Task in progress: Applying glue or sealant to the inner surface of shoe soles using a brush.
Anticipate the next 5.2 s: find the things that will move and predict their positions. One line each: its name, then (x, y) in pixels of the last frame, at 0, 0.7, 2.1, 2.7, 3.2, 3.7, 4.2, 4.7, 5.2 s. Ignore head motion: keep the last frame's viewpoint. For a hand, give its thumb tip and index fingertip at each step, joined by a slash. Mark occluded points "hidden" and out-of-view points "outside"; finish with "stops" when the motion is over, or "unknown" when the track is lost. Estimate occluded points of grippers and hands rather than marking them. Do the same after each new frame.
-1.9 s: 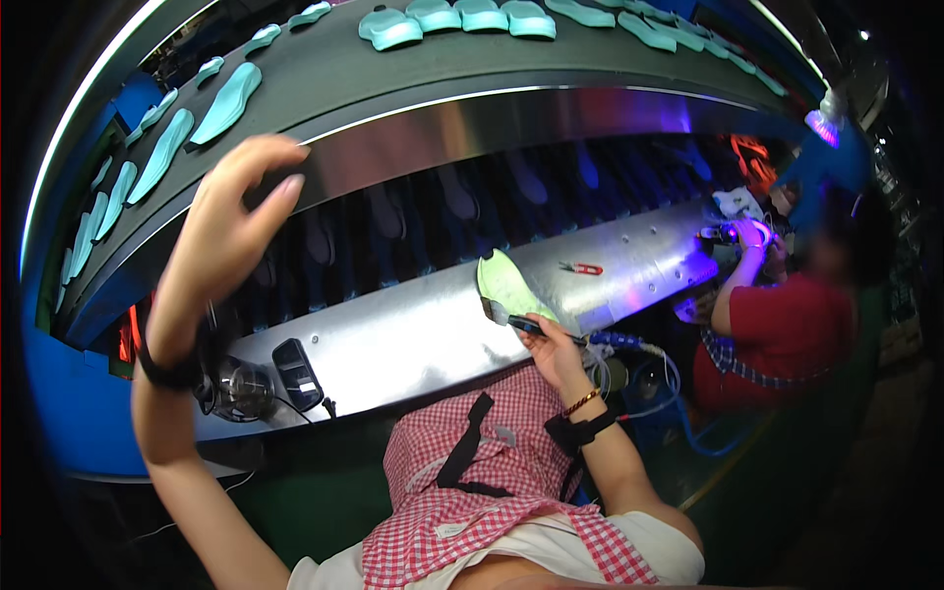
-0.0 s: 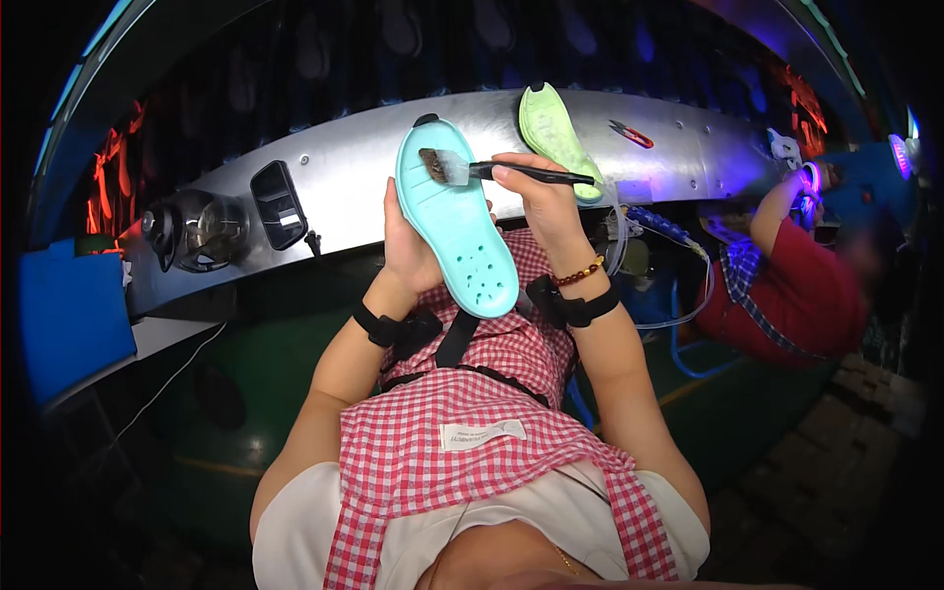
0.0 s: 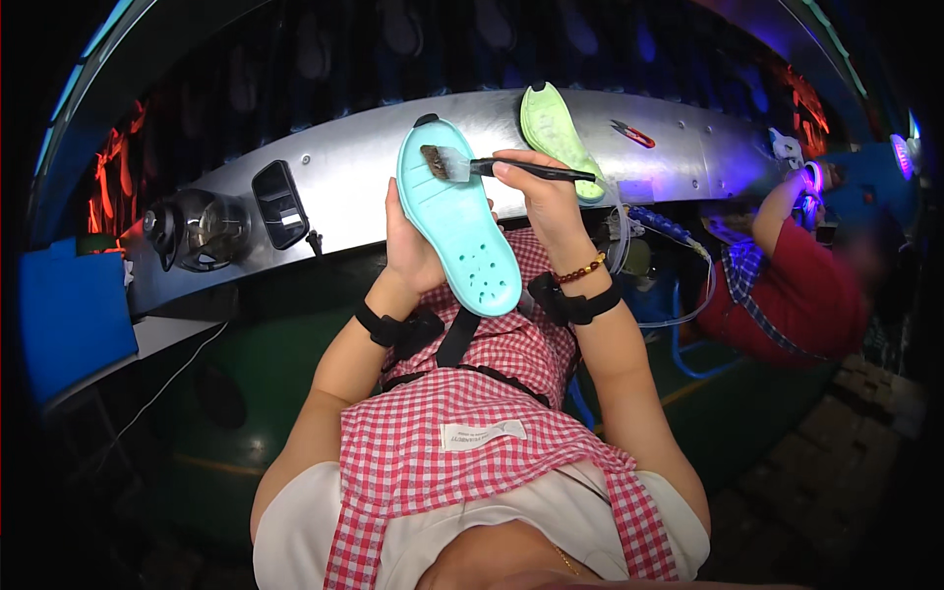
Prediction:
black-handled glue brush with tube: (504, 168) (547, 186) (545, 236) (537, 291) (541, 284) (565, 285) (571, 300) (555, 255) (537, 311)
turquoise shoe sole: (456, 218) (478, 222) (402, 175) (513, 157) (526, 197) (500, 227) (468, 226) (426, 198) (420, 207)
left hand: (394, 180)/(476, 177) (400, 178)/(481, 164) (283, 187)/(391, 100) (430, 176)/(482, 165) (464, 185)/(501, 191) (442, 195)/(472, 209) (377, 205)/(425, 199) (339, 157)/(436, 143) (331, 177)/(431, 144)
right hand: (503, 171)/(498, 154) (533, 208)/(523, 188) (551, 261)/(537, 236) (541, 302)/(524, 282) (540, 303)/(526, 285) (564, 309)/(553, 301) (574, 304)/(566, 289) (551, 272)/(548, 244) (524, 310)/(511, 290)

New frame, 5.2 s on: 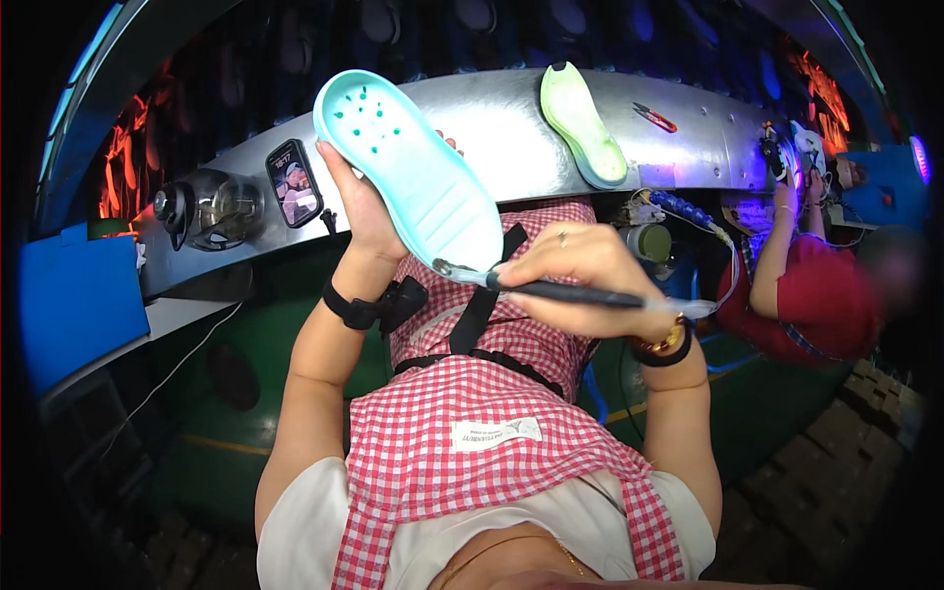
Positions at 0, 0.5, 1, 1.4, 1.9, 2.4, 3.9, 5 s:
black-handled glue brush with tube: (537, 288) (532, 248) (545, 234) (521, 261) (540, 238) (558, 297) (526, 220) (572, 229)
turquoise shoe sole: (411, 176) (401, 158) (389, 151) (430, 122) (438, 112) (515, 180) (493, 172) (410, 128)
left hand: (322, 148)/(428, 115) (292, 148)/(403, 95) (271, 133)/(389, 75) (353, 150)/(441, 108) (337, 139)/(405, 101) (453, 160)/(492, 164) (429, 173)/(472, 169) (340, 146)/(396, 114)
right hand: (522, 287)/(508, 265) (527, 269)/(514, 241) (554, 262)/(541, 235) (525, 259)/(514, 231) (528, 258)/(512, 229) (549, 304)/(526, 291) (523, 225)/(510, 209) (588, 230)/(568, 204)

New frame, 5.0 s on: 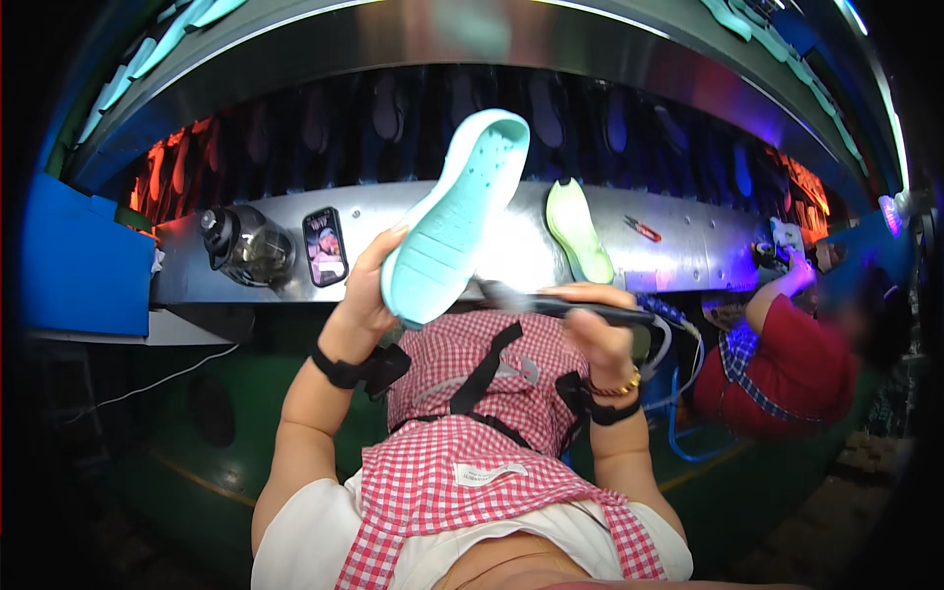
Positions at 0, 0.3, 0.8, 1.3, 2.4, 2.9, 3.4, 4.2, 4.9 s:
black-handled glue brush with tube: (563, 307) (603, 285) (600, 274) (595, 265) (599, 268) (520, 248) (516, 329) (514, 328) (522, 315)
turquoise shoe sole: (456, 218) outside hidden hidden hidden hidden hidden hidden hidden
turquoise shoe sole: hidden outside outside outside (392, 152) (463, 287) (428, 257) (409, 240) (388, 226)
left hand: (405, 220)/(445, 206) outside outside outside (327, 209)/(398, 196) (410, 251)/(483, 254) (371, 231)/(437, 222) (335, 234)/(425, 205) (302, 227)/(398, 177)
right hand: (575, 307)/(562, 288) (613, 286)/(599, 267) (606, 275)/(597, 261) (601, 267)/(591, 256) (601, 269)/(601, 256) (513, 253)/(512, 236) (505, 331)/(498, 314) (506, 346)/(501, 325) (523, 335)/(516, 314)

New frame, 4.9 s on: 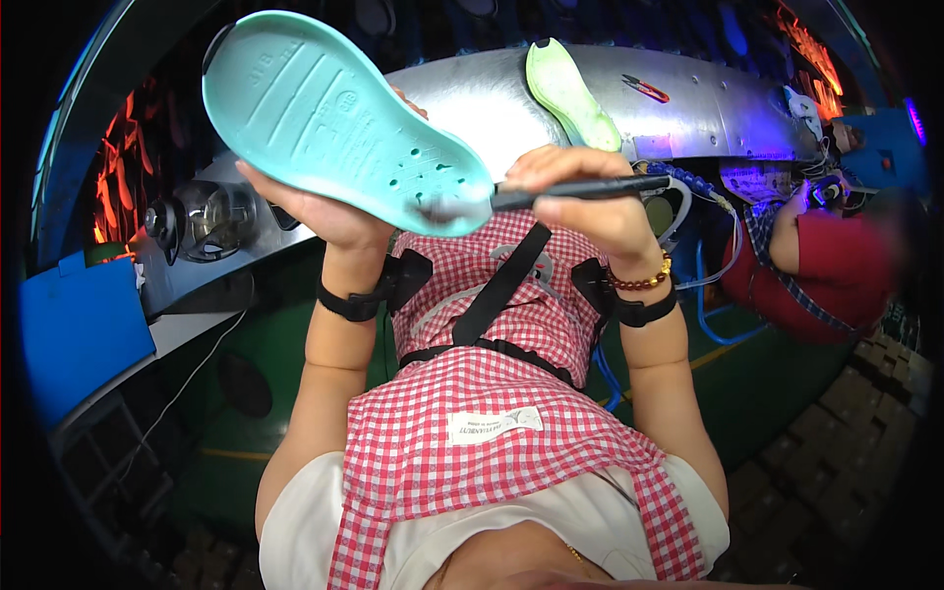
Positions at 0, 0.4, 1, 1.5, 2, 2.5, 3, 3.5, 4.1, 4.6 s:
black-handled glue brush with tube: (534, 193) (546, 221) (562, 234) (576, 247) (537, 206) (542, 243) (525, 267) (512, 225) (516, 235) (551, 253)
turquoise shoe sole: (345, 127) (459, 103) (499, 179) (452, 179) (420, 176) (398, 174) (361, 157) (417, 122) (410, 103) (502, 193)
left hand: (242, 169)/(335, 68) (372, 136)/(434, 116) (434, 162)/(476, 169) (352, 165)/(396, 168) (333, 141)/(428, 114) (306, 157)/(402, 110) (256, 166)/(353, 90) (334, 147)/(413, 102) (320, 129)/(391, 92) (445, 163)/(481, 172)
right hand: (540, 220)/(526, 194) (526, 230)/(513, 205) (561, 268)/(541, 254) (577, 253)/(566, 233) (532, 222)/(526, 196) (515, 247)/(506, 223) (524, 283)/(507, 261) (514, 224)/(503, 198) (512, 257)/(492, 230) (546, 283)/(520, 271)

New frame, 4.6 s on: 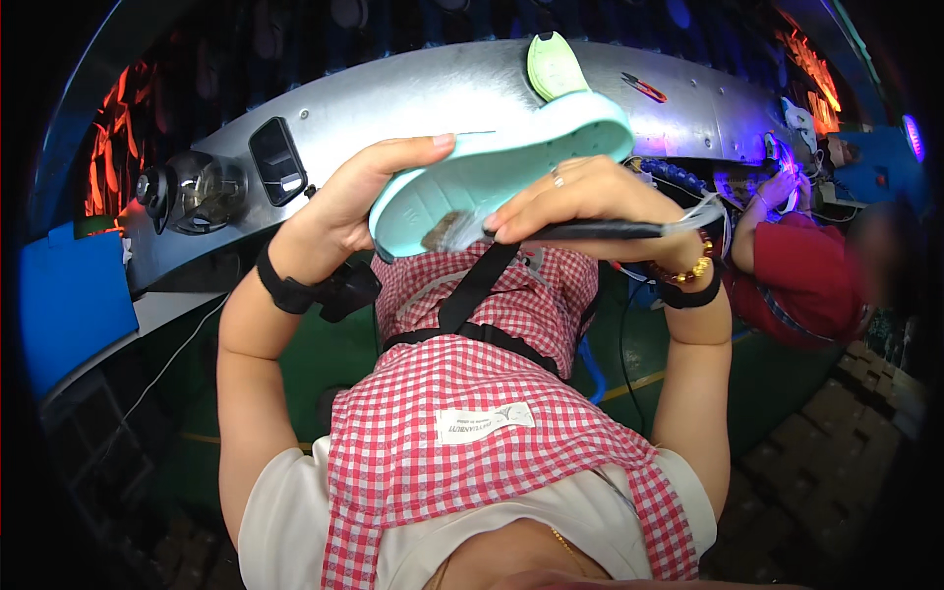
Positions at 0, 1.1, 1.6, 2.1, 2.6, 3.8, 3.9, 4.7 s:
black-handled glue brush with tube: (546, 230) (583, 122) (606, 141) (599, 141) (594, 141) (520, 121) (517, 114) (525, 178)
turquoise shoe sole: (499, 171) (477, 142) hidden hidden hidden hidden hidden hidden
turquoise shoe sole: hidden hidden hidden hidden hidden (457, 172) (459, 171) (447, 152)
left hand: (445, 136)/(478, 151) (420, 140)/(461, 139) unknown
right hand: (540, 259)/(514, 247) (556, 115)/(557, 95) (617, 144)/(602, 124) (605, 142)/(593, 130) (595, 146)/(589, 122) (513, 126)/(505, 110) (511, 118)/(503, 103) (501, 187)/(487, 164)

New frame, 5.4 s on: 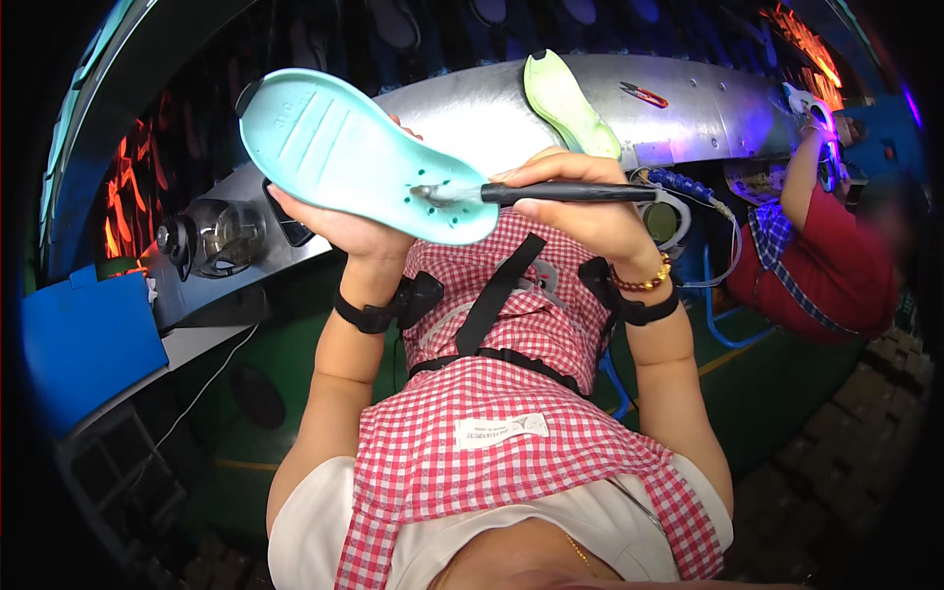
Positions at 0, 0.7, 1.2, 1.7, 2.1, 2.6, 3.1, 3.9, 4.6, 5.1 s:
black-handled glue brush with tube: (531, 192) (527, 228) (563, 252) (571, 262) (568, 273) (498, 265) (532, 208) (505, 230) (523, 223) (550, 255)
turquoise shoe sole: (366, 158) (460, 124) (495, 192) (454, 190) (391, 180) (397, 180) (375, 176) (403, 129) (456, 125) (469, 203)
left hand: (268, 197)/(344, 107) (382, 156)/(437, 136) (422, 181)/(464, 191) (354, 189)/(402, 190) (284, 151)/(372, 122) (313, 170)/(389, 126) (268, 182)/(358, 108) (330, 164)/(400, 110) (364, 131)/(424, 112) (422, 181)/(455, 175)
right hand: (526, 229)/(512, 199) (521, 252)/(503, 226) (557, 283)/(534, 269) (571, 266)/(553, 248) (564, 286)/(552, 263) (491, 265)/(478, 246) (516, 254)/(496, 227) (499, 241)/(485, 219) (524, 262)/(501, 233) (541, 268)/(514, 262)

